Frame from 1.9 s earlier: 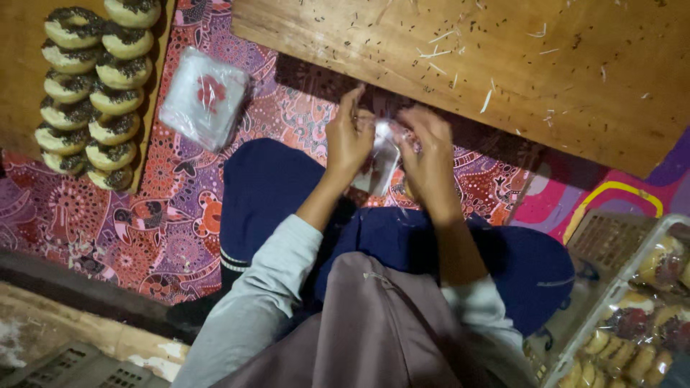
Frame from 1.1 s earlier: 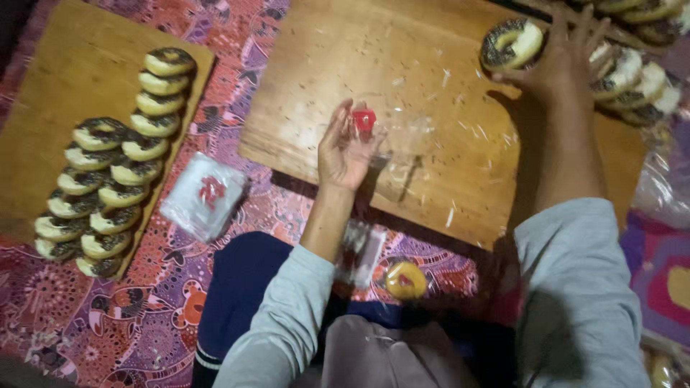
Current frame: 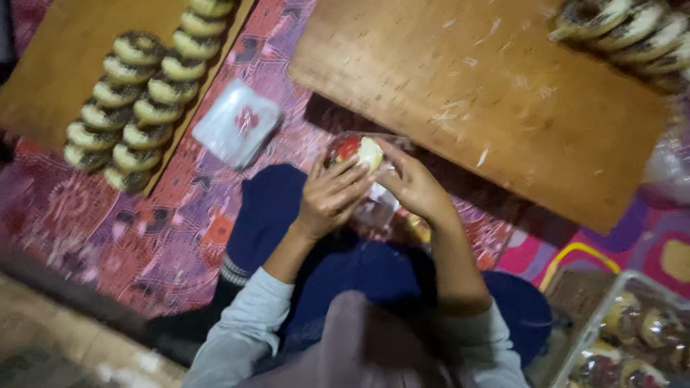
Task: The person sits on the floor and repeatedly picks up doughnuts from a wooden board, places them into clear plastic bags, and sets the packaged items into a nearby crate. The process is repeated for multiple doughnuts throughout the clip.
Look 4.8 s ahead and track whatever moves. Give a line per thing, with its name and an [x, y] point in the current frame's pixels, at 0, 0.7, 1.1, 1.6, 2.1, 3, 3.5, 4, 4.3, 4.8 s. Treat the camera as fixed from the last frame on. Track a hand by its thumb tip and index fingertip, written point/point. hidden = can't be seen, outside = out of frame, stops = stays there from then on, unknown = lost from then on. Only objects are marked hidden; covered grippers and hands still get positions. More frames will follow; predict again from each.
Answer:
chocolate and cheese doughnut: [356, 156] [283, 234] [292, 223] [301, 230] [309, 231] [390, 219] [424, 210] [519, 266] outside [661, 381]
wrapped doughnut: [413, 227] [413, 227] [413, 227] [413, 227] [413, 227] [413, 227] [454, 238] [504, 251] outside hidden
clear plastic bag with red logo: [356, 154] [283, 232] [294, 219] [302, 230] [309, 228] [390, 220] [423, 211] [520, 264] outside [661, 381]
clear plastic bag with red logo: [377, 205] [377, 205] [377, 205] [377, 205] [377, 205] [377, 205] [377, 205] [377, 205] [377, 205] [370, 178]
left hand: [367, 195]/[368, 172] [283, 216]/[290, 210] [276, 215]/[262, 194] [288, 203]/[293, 195] [295, 198]/[298, 183] [366, 217]/[362, 219] [411, 206]/[404, 201] [463, 273]/[490, 262] [381, 164]/[377, 152] [359, 167]/[358, 160]
right hand: [369, 173]/[369, 142] [302, 199]/[291, 180] [326, 228]/[321, 209] [316, 201]/[304, 196] [334, 188]/[330, 209] [406, 201]/[405, 197] [453, 195]/[445, 195] [518, 252]/[501, 240] outside [607, 335]/[598, 294]

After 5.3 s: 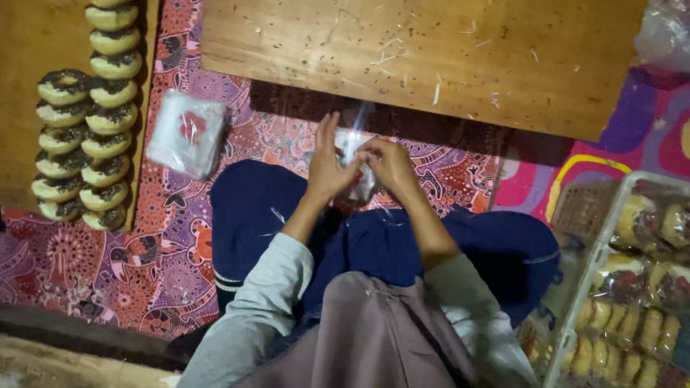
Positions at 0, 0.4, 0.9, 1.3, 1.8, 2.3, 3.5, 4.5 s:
chocolate and cheese doughnut: hidden hidden outside outside [391, 32] [399, 90] [289, 244] [236, 220]
clear plastic bag with red logo: [354, 162] [421, 107] outside outside [386, 15] [404, 97] [276, 251] [218, 227]
left hand: [356, 156]/[338, 127] [410, 149]/[413, 131] [360, 6]/outside outside [364, 25]/outside [414, 166]/[413, 131] [267, 210]/[283, 205] [249, 197]/[252, 185]
right hand: [363, 150]/[363, 146] [412, 141]/[416, 104] outside outside [383, 69]/[424, 6] [399, 111]/[431, 57] [363, 160]/[363, 143] [324, 171]/[323, 153]

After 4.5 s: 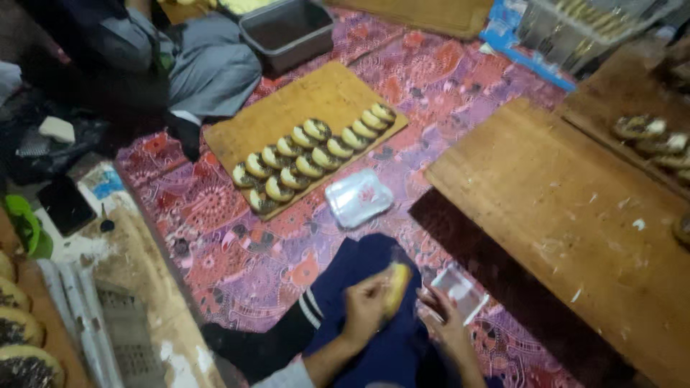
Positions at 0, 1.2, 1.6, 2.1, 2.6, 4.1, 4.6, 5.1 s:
chocolate and cheese doughnut: [396, 289] [420, 323] [491, 349] [497, 354] stops
chocolate and cheese doughnut: [682, 230] [682, 230] [682, 230] [682, 230] [682, 230] [682, 230] [652, 242] [568, 277]
clear plastic bag with red logo: [396, 285] [420, 323] [491, 348] [497, 353] stops
clear plastic bag with red logo: [457, 293] [457, 293] [453, 309] [473, 296] [522, 321] [580, 258] [531, 225] [576, 272]
left hand: [389, 280]/[395, 273] [402, 323]/[401, 321] [449, 296]/[449, 293] [472, 283]/[470, 254] [510, 300]/[507, 298] [559, 233]/[556, 223] [516, 210]/[522, 208] [541, 249]/[558, 243]
right hand: [430, 304]/[434, 290] [436, 330]/[442, 327] [497, 345]/[518, 345] [483, 302]/[483, 297] [540, 327]/[546, 320] [672, 263]/outside [640, 263]/[676, 243] [564, 293]/[610, 271]

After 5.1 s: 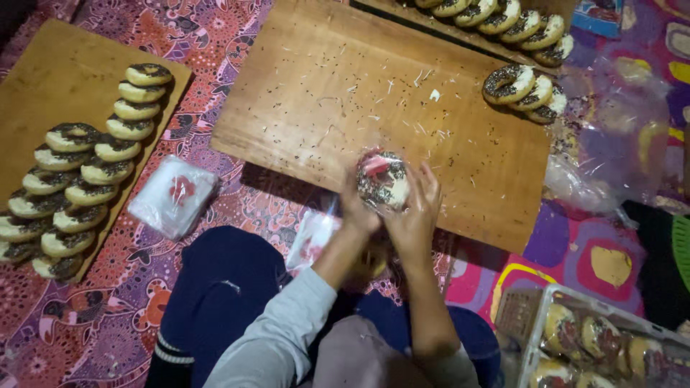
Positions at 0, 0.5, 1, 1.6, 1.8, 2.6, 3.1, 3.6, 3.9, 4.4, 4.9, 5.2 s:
chocolate and cheese doughnut: [383, 181] [323, 246] [216, 330] [212, 318] [224, 319] [238, 305] [239, 303] [376, 251] [367, 265] stops
clear plastic bag with red logo: [383, 177] [325, 242] [222, 325] [220, 313] [231, 314] [243, 301] [241, 301] [378, 251] [369, 263] stops
clear plastic bag with red logo: [314, 239] [314, 239] [314, 239] [314, 239] [314, 239] [314, 239] [314, 239] [333, 238] [328, 239] [313, 242] [363, 232] [379, 180]
left hand: [349, 165]/[373, 144] [342, 282]/[344, 254] [214, 286]/[225, 282] [228, 290]/[235, 280] [229, 291]/[235, 284] [223, 285]/[236, 276] [217, 306]/[218, 317] [324, 227]/[326, 213] [318, 232]/[319, 228] [305, 216]/[299, 189] [352, 226]/[333, 190] [354, 160]/[350, 156]
right hand: [382, 201]/[409, 162] [342, 257]/[352, 213] [227, 307]/[227, 301] [231, 290]/[221, 272] [244, 281]/[234, 261] [271, 271]/[260, 271] [275, 292]/[279, 296] [397, 241]/[398, 246] [418, 239]/[431, 239] [329, 228]/[327, 214] [351, 235]/[361, 209] [451, 147]/[470, 131]

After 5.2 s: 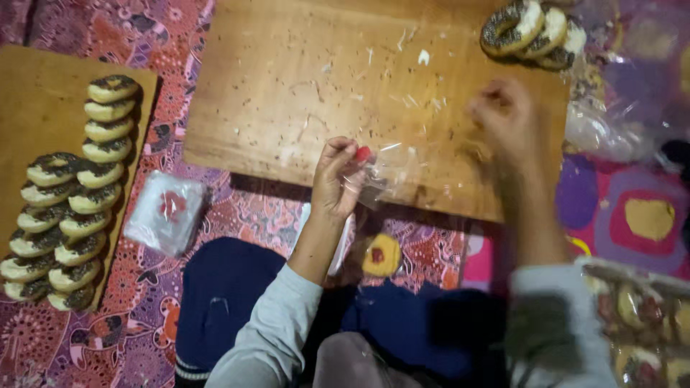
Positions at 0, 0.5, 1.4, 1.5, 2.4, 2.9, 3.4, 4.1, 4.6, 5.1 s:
chocolate and cheese doughnut: [511, 28] [463, 73] [360, 234] [349, 243] outside [235, 332] [236, 336] [284, 303] [276, 308] [244, 306]
clear plastic bag with red logo: [379, 170] [335, 141] [365, 228] [354, 234] [225, 371] [239, 318] [241, 325] [286, 295] [278, 302] [248, 303]
left hand: [348, 153]/[343, 149] [304, 129]/[315, 128] [386, 275]/[359, 247] [382, 288]/[379, 271] [224, 334]/[229, 325] [222, 351]/[208, 332] [209, 307]/[222, 303] [243, 320]/[229, 297] [264, 278]/[267, 274] [230, 318]/[230, 326]
right hand: [459, 119]/[480, 94] [456, 107]/[483, 58] [366, 249]/[395, 212] [363, 260]/[384, 224] [220, 360]/[202, 351] [276, 329]/[273, 296] [251, 290]/[251, 291] [301, 299]/[308, 305] [293, 300]/[300, 307] [287, 296]/[289, 294]

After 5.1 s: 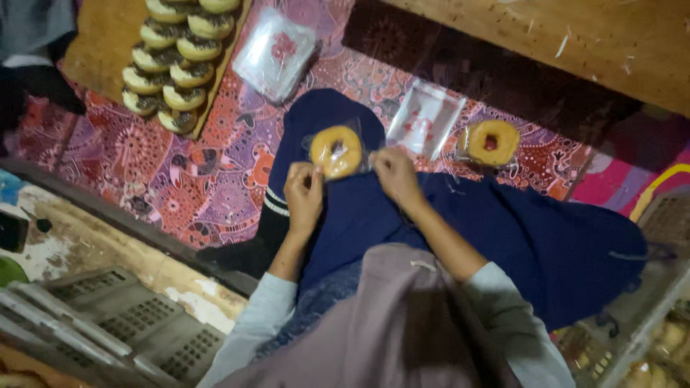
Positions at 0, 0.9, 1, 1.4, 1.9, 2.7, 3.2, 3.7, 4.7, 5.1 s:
chocolate and cheese doughnut: hidden hidden hidden hidden [528, 163] [556, 199] [572, 280] [558, 269] [623, 366] [623, 366]
chocolate and cheese doughnut: [492, 142] [486, 139] [483, 143] [504, 141] outside outside outside stops
chocolate and cheese doughnut: [335, 151] [487, 128] [484, 132] [491, 123] [684, 323] [679, 328] stops
clear plastic bag with red logo: hidden hidden hidden hidden [528, 163] [556, 199] [570, 278] [558, 269] [623, 366] [623, 366]
clear plastic bag with red logo: [489, 142] [485, 139] [483, 143] [503, 141] outside outside outside stops
clear plastic bag with red logo: [337, 151] [487, 128] [484, 132] [491, 123] [684, 323] [679, 328] stops
clear plastic bag with red logo: [425, 120] [425, 120] [425, 120] [425, 120] [425, 120] [425, 120] [425, 120] [425, 120] [428, 113] [490, 139]
left hand: [318, 161]/[315, 171] [478, 131]/[453, 125] [479, 133]/[467, 131] [488, 140]/[469, 99] [511, 183]/[538, 136] [541, 161]/[570, 196] [567, 264]/[579, 276] [565, 254]/[577, 272] [426, 104]/[423, 99] [480, 144]/[495, 112]
right hand: [376, 154]/[377, 154] [480, 128]/[513, 114] [486, 125]/[494, 119] [545, 128]/[536, 123] outside [663, 308]/outside [590, 306]/[644, 275] [584, 290]/[627, 245] [646, 332]/[670, 337] [494, 135]/[496, 123]

